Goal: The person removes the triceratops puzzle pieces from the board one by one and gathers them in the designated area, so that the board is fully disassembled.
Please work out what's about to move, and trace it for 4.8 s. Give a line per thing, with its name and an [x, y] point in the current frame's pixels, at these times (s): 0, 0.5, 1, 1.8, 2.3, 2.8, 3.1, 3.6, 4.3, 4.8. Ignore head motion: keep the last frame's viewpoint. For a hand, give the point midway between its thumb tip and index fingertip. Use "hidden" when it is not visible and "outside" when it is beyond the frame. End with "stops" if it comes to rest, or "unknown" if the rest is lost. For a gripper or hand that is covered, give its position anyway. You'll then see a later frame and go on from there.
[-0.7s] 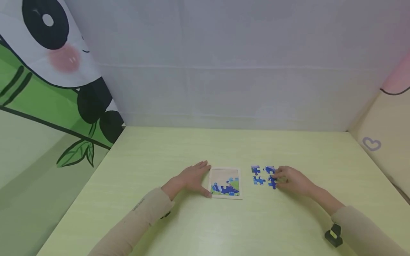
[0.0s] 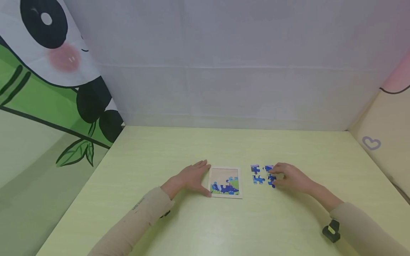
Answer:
light blue and green puzzle piece: [233, 181] [233, 181] [234, 181] [234, 181] [234, 182] [233, 180] [237, 178] [265, 173] [285, 178] [288, 181]
right hand: [264, 177] [244, 178] [226, 182] [225, 183] [227, 181] [227, 180] [232, 178] [254, 174] [280, 178] [282, 182]

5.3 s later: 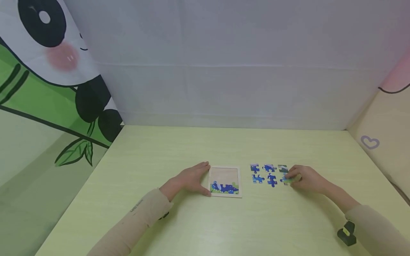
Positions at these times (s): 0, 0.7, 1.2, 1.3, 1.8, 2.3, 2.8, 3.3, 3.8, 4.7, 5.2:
green and blue corner puzzle piece: [215, 187] [215, 187] [215, 187] [215, 187] [215, 187] [216, 187] [216, 186] [216, 187] [220, 185] [259, 189] [260, 191]
right hand: [281, 181] [262, 178] [232, 181] [227, 181] [212, 185] [211, 186] [212, 185] [210, 182] [214, 179] [254, 184] [253, 185]

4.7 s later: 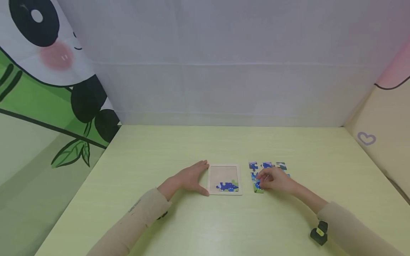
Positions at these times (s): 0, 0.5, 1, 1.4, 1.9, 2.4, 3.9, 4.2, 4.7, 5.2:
wide dark blue edge puzzle piece: [224, 187] [224, 187] [224, 187] [224, 187] [224, 187] [224, 187] [223, 187] [223, 187] [228, 185] [254, 183]
right hand: [252, 182] [252, 184] [251, 184] [251, 184] [250, 182] [228, 181] [218, 186] [218, 185] [224, 183] [250, 180]

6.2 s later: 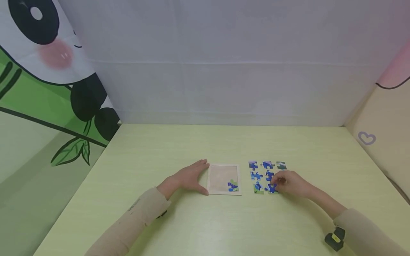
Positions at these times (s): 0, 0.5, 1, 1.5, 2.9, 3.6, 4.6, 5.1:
blue corner puzzle piece with green tab: [233, 186] [233, 186] [233, 186] [233, 186] [233, 186] [234, 186] [282, 185] [289, 189]
right hand: [267, 186] [267, 186] [266, 186] [255, 181] [227, 185] [228, 181] [275, 180] [280, 183]

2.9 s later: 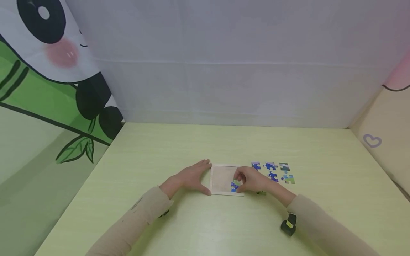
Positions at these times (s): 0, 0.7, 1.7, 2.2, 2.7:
blue corner puzzle piece with green tab: [236, 187] [236, 186] [285, 187] [292, 190] [293, 191]
right hand: [229, 185] [231, 182] [278, 181] [283, 185] [284, 186]

